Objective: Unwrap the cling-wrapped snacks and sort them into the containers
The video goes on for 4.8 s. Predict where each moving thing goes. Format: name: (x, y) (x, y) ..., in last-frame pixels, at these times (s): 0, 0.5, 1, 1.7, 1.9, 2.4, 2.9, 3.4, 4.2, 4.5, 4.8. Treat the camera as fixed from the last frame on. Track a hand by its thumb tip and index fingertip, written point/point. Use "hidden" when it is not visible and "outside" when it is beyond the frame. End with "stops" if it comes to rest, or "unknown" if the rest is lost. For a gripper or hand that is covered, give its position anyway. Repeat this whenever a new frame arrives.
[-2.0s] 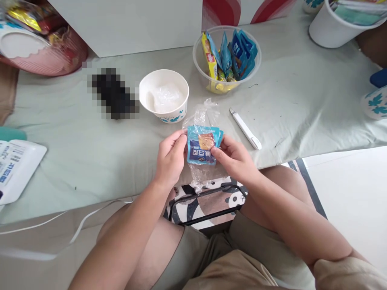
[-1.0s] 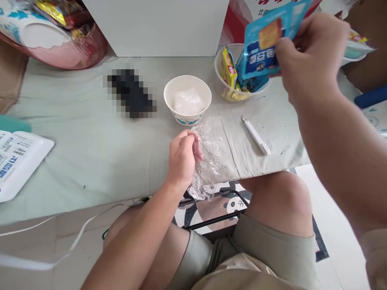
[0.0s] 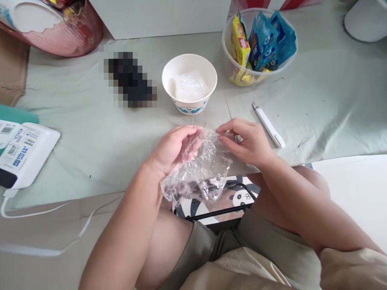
clear cling wrap sheet: (200, 165) (217, 140) (198, 146) (199, 143) (197, 143) (195, 144) (191, 146) (204, 145) (196, 127) (203, 124) (204, 131)
left hand: (198, 128)/(201, 136) (188, 146)/(191, 138) (169, 105)/(160, 129) (162, 119)/(159, 135) (157, 116)/(158, 131) (168, 122)/(162, 138) (159, 120)/(154, 134) (173, 130)/(163, 143) (140, 106)/(152, 129) (131, 111)/(131, 126) (142, 103)/(153, 116)
right hand: (220, 138)/(215, 134) (246, 116)/(245, 121) (235, 142)/(238, 107) (288, 99)/(262, 110) (252, 137)/(250, 105) (238, 125)/(234, 130) (234, 137)/(235, 134) (258, 108)/(268, 117) (279, 102)/(248, 110) (270, 96)/(261, 114) (269, 98)/(258, 115)

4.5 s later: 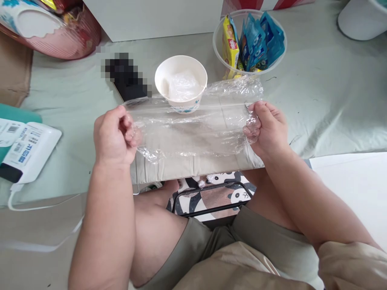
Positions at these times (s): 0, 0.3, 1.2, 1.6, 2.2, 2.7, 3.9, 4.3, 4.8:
clear cling wrap sheet: (193, 122) (195, 129) (190, 131) (190, 131) (194, 133) (200, 126) (197, 125) (197, 128) (192, 133)
left hand: (125, 110)/(124, 124) (135, 103)/(146, 115) (128, 106)/(136, 114) (128, 108)/(133, 119) (160, 199)/(182, 168) (162, 149)/(146, 155) (150, 129)/(141, 111) (145, 121)/(142, 122) (137, 110)/(114, 111)
right hand: (256, 95)/(250, 112) (256, 96)/(248, 113) (239, 107)/(241, 118) (244, 105)/(245, 118) (261, 92)/(259, 112) (270, 89)/(268, 108) (257, 117)/(254, 109) (253, 115)/(255, 105) (253, 113)/(263, 120)

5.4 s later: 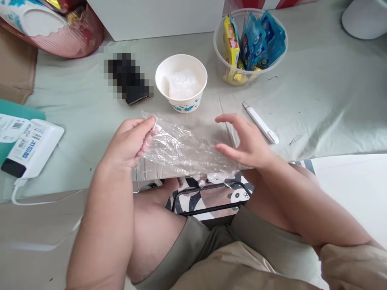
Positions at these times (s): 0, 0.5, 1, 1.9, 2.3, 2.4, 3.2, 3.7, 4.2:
clear cling wrap sheet: (184, 149) (201, 140) (208, 132) (216, 122) (206, 135) (206, 139) (203, 147) (204, 152) (207, 147)
left hand: (154, 119)/(153, 134) (160, 109)/(160, 119) (204, 134)/(199, 136) (184, 123)/(178, 116) (197, 129)/(188, 127) (198, 134)/(186, 132) (195, 127)/(199, 131) (199, 133)/(205, 142) (194, 131)/(195, 136)
right hand: (216, 146)/(216, 122) (210, 125)/(220, 136) (215, 118)/(223, 130) (233, 106)/(238, 120) (219, 128)/(220, 133) (220, 125)/(220, 128) (214, 136)/(216, 116) (211, 141)/(210, 137) (224, 130)/(230, 134)

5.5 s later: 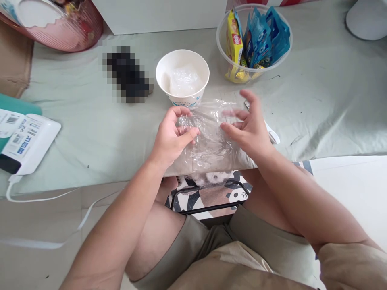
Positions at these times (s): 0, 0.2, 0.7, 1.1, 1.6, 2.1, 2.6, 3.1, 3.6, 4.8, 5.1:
clear cling wrap sheet: (209, 133) (218, 121) (242, 112) (243, 112) (244, 112) (241, 117) (235, 118) (236, 120) (237, 117) stops
left hand: (203, 129)/(187, 112) (201, 127)/(184, 107) (213, 152)/(199, 146) (220, 167)/(213, 160) (189, 131)/(175, 143) (217, 152)/(210, 144) (208, 137)/(199, 138) (214, 155)/(199, 143) (200, 153)/(195, 148) (197, 134)/(174, 142) (200, 135)/(182, 127)
right hand: (221, 124)/(234, 98) (236, 111)/(244, 97) (274, 93)/(287, 85) (269, 92)/(279, 86) (286, 87)/(292, 89) (268, 92)/(277, 95) (268, 94)/(276, 96) (266, 92)/(275, 97) (267, 89)/(276, 96) stops

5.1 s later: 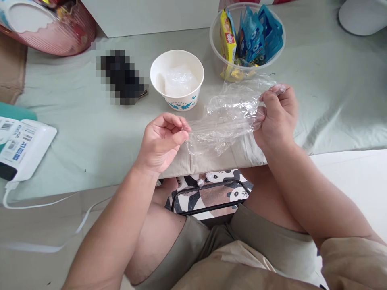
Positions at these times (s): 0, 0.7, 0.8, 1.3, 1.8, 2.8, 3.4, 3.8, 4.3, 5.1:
clear cling wrap sheet: (230, 115) (226, 117) (226, 117) (232, 120) (235, 137) (197, 126) (203, 134) (208, 139) (198, 154) (199, 128)
left hand: (195, 135)/(177, 128) (194, 130)/(173, 136) (195, 130)/(171, 137) (196, 141)/(186, 142) (178, 128)/(194, 120) (172, 109)/(176, 117) (194, 149)/(155, 100) (191, 149)/(193, 131) (179, 134)/(179, 145) (195, 134)/(185, 132)
right hand: (263, 89)/(270, 95) (262, 90)/(269, 96) (260, 90)/(268, 96) (267, 87)/(273, 93) (249, 108)/(248, 111) (220, 127)/(223, 129) (255, 141)/(248, 92) (234, 147)/(230, 131) (214, 153)/(225, 143) (212, 134)/(216, 132)

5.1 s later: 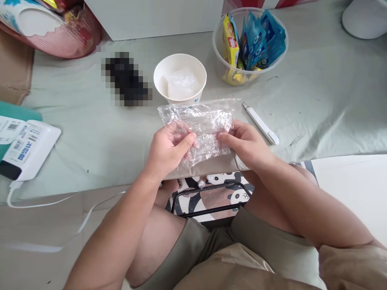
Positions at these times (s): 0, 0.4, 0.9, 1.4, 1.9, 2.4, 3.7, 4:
clear cling wrap sheet: (201, 130) (193, 124) (188, 126) (203, 139) (201, 138) (203, 138) (210, 141) (210, 155)
left hand: (197, 136)/(187, 134) (189, 131)/(180, 130) (183, 131)/(181, 130) (199, 141)/(193, 134) (187, 134)/(183, 134) (182, 134)/(188, 136) (206, 144)/(207, 137) (201, 144)/(204, 140)
right hand: (214, 137)/(218, 134) (224, 128)/(231, 124) (226, 129)/(228, 115) (216, 136)/(212, 128) (221, 135)/(219, 118) (233, 122)/(221, 129) (207, 147)/(208, 140) (217, 145)/(210, 143)

